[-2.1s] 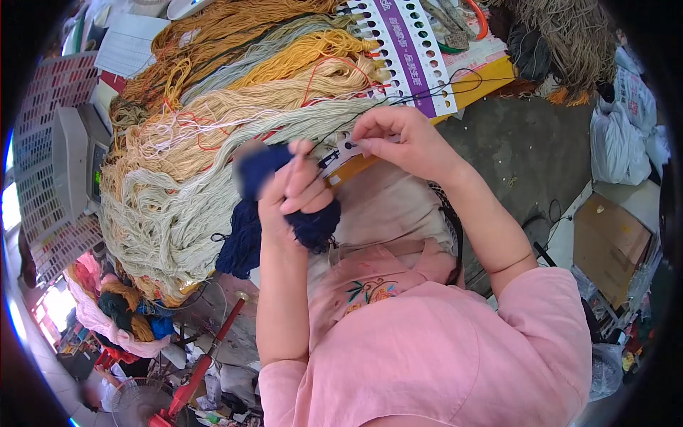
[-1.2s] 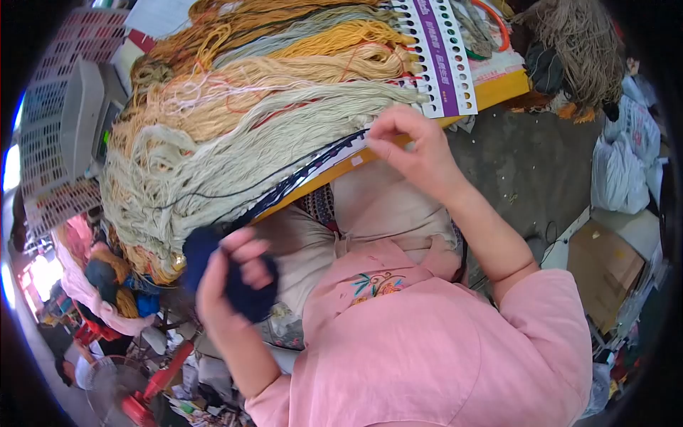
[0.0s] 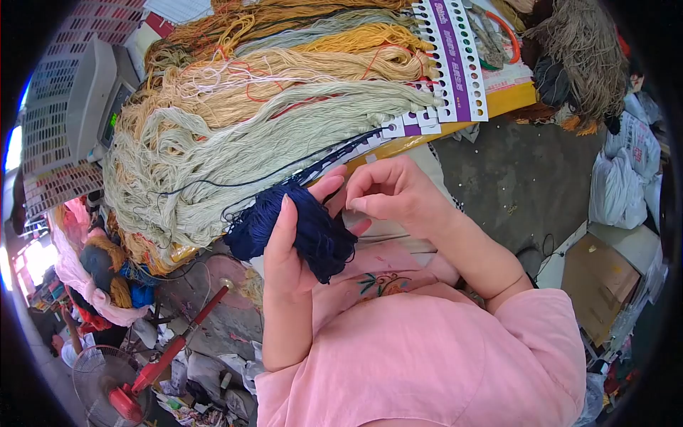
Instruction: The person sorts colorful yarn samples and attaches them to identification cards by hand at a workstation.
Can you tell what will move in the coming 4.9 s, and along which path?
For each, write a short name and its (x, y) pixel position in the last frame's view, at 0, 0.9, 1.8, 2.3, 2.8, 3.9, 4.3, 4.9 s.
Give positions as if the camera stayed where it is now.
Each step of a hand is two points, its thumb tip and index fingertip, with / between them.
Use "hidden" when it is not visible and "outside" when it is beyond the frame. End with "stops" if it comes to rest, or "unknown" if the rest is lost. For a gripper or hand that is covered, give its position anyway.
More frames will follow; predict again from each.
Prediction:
navy blue yarn skein: (286, 226) (290, 222) (258, 223) (334, 153) (331, 151) (344, 133) (188, 244) (331, 231)
stack of purple and white cards with yarn samples: (411, 125) (411, 125) (411, 125) (418, 124) (416, 120) (443, 116) (428, 117) (427, 128)
navy yarn strand: hidden (353, 195) (474, 123) (512, 102) (508, 100) (432, 104) (300, 169) (256, 183)
left hand: (287, 195)/(338, 176) (323, 203)/(344, 199) (229, 180)/(245, 173) (412, 130)/(413, 138) (403, 127)/(401, 122) (418, 117)/(418, 116) (110, 243)/(114, 228) (309, 195)/(383, 175)
right hand: (358, 204)/(351, 205) (383, 198)/(380, 199) (549, 78)/(543, 57) (431, 120)/(432, 118) (427, 118)/(427, 114) (440, 106)/(434, 98) (425, 120)/(420, 104) (393, 222)/(382, 217)

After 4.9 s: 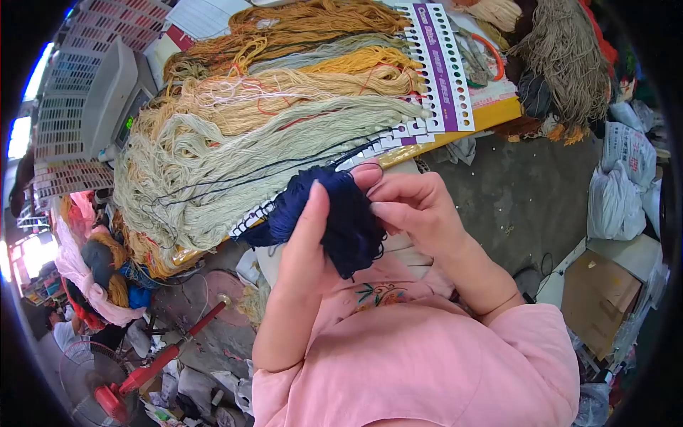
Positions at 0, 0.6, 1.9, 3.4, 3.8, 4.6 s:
navy blue yarn skein: (326, 217) (319, 209) (339, 150) (223, 265) (320, 220) (255, 227)
stack of purple and white cards with yarn samples: (411, 135) (411, 135) (424, 122) (421, 131) stops
navy yarn strand: hidden (380, 161) (495, 95) (327, 147) (292, 174) hidden
left hand: (308, 183)/(372, 171) (365, 195)/(381, 168) (404, 138)/(406, 145) (146, 256)/(169, 238) (323, 189)/(374, 176) (188, 231)/(184, 224)
right hand: (381, 212)/(371, 207) (379, 187)/(362, 178) (437, 125)/(438, 117) (416, 139)/(419, 123) (378, 222)/(371, 217) (561, 122)/(558, 121)

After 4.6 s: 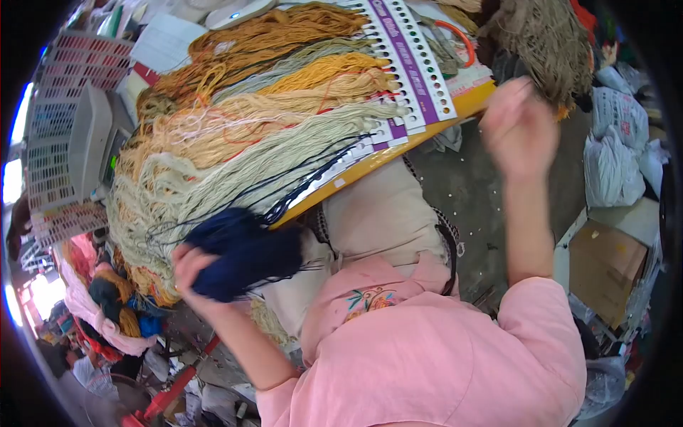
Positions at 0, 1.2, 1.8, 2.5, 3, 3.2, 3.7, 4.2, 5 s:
navy blue yarn skein: (240, 253) (325, 160) (336, 150) (336, 200) (330, 185) (334, 171) (278, 187) (248, 265) (268, 259)
stack of purple and white cards with yarn samples: (384, 137) (395, 134) (392, 134) (396, 131) (396, 130) (397, 129) (401, 135) (379, 145) (383, 141)
navy yarn strand: hidden (457, 83) (379, 128) (451, 102) (447, 101) (453, 104) (353, 139) hidden hidden
left hand: (178, 266)/(175, 259) (380, 142)/(384, 144) (347, 125)/(356, 116) (396, 182)/(400, 180) (363, 176)/(365, 176) (342, 135)/(352, 129) (233, 144)/(235, 154) (221, 239)/(251, 220) (283, 235)/(316, 205)
right hand: (539, 106)/(535, 106) (412, 149)/(407, 136) (414, 137)/(412, 132) (413, 131)/(410, 126) (411, 131)/(409, 126) (413, 130)/(411, 126) (405, 143)/(402, 126) (385, 154)/(389, 144) (321, 224)/(314, 224)

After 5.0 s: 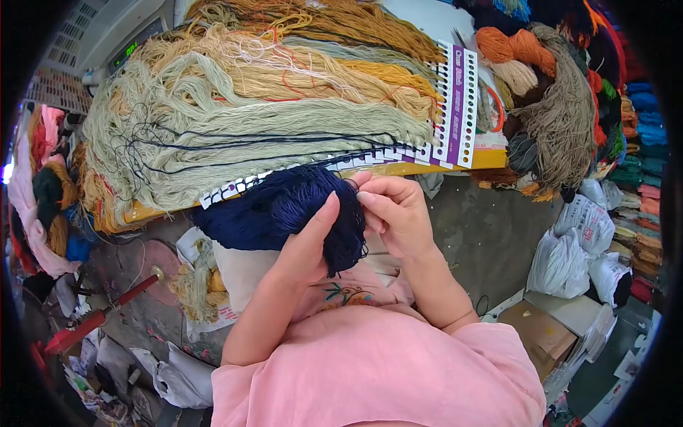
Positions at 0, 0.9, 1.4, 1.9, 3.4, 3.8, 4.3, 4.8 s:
navy blue yarn skein: (293, 211) (300, 192) (379, 160) (385, 152) (119, 291) (173, 330) (173, 331) (162, 330)
left hand: (333, 190)/(365, 179) (301, 143)/(311, 145) (439, 159)/(439, 160) (432, 150)/(431, 156) (145, 294)/(170, 276) (129, 329)/(145, 344) (177, 359)/(207, 373) (145, 315)/(130, 287)
right hand: (366, 197)/(359, 194) (511, 146)/(509, 144) (446, 169)/(451, 157) (451, 170)/(453, 162) (341, 227)/(352, 157) (255, 339)/(243, 333) (200, 341)/(195, 333) (179, 311)/(169, 288)

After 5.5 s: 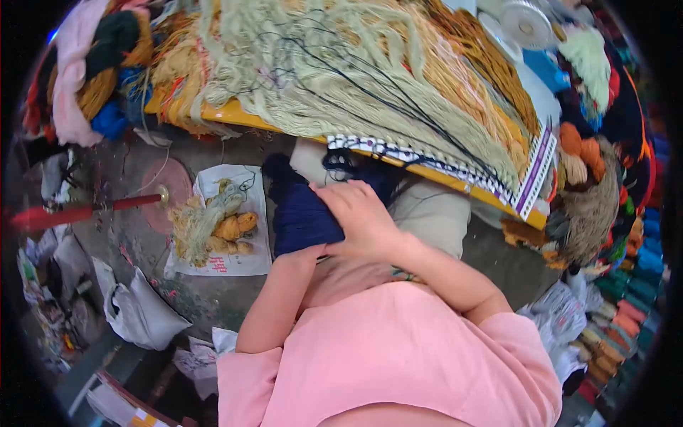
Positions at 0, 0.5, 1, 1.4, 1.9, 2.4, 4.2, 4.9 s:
navy blue yarn skein: (307, 213) (360, 225) (432, 249) (557, 304) hidden hidden hidden hidden
top purple and white card with yarn samples: (536, 173) (536, 173) (536, 173) (536, 173) (536, 173) (536, 173) (540, 146) (540, 145)
left hand: (328, 200)/(319, 198) (404, 289)/(399, 274) (394, 325)/(398, 252) (555, 328)/(557, 284) (455, 214)/(457, 212) (467, 223)/(472, 217) (196, 83)/(216, 92) (186, 109)/(184, 114)
right hand: (332, 248)/(321, 197) (366, 214)/(358, 208) (453, 251)/(454, 226) (558, 322)/(570, 292) (637, 230)/(643, 225) (546, 202)/(552, 192) (505, 166)/(506, 148) (503, 168)/(505, 150)

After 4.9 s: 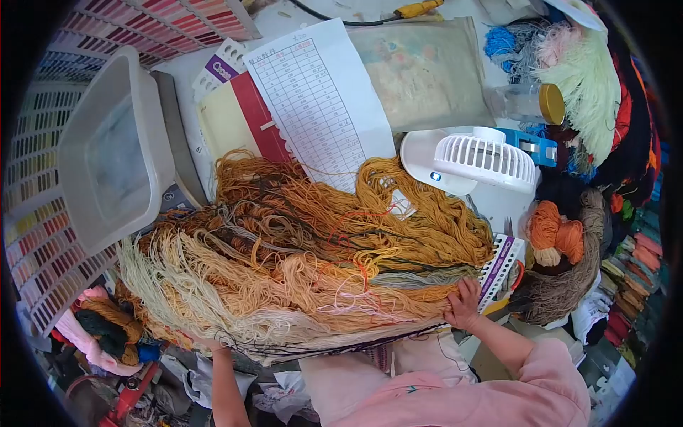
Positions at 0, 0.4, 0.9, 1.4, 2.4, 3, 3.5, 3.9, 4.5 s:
top purple and white card with yarn samples: (496, 269) (498, 271) (489, 273) (455, 297) (263, 369) (260, 358) (257, 362) (258, 360) (259, 356)
printed paper sheet: (320, 101) (320, 101) (320, 101) (320, 101) (320, 101) (320, 101) (310, 172) (337, 174) (336, 184)
left hand: (187, 331)/(185, 320) (184, 328)/(188, 315) (208, 319)/(192, 314) (245, 381)/(244, 373) (291, 390)/(245, 382) (262, 381)/(250, 372) (261, 382)/(251, 372) (264, 379)/(254, 368) (266, 379)/(257, 368)
right hand: (444, 312)/(448, 294) (444, 311)/(447, 292) (489, 296)/(486, 299) (444, 317)/(431, 317) (314, 411)/(315, 401) (379, 330)/(392, 310) (221, 246)/(219, 225) (249, 252)/(246, 244) (262, 264)/(260, 248)

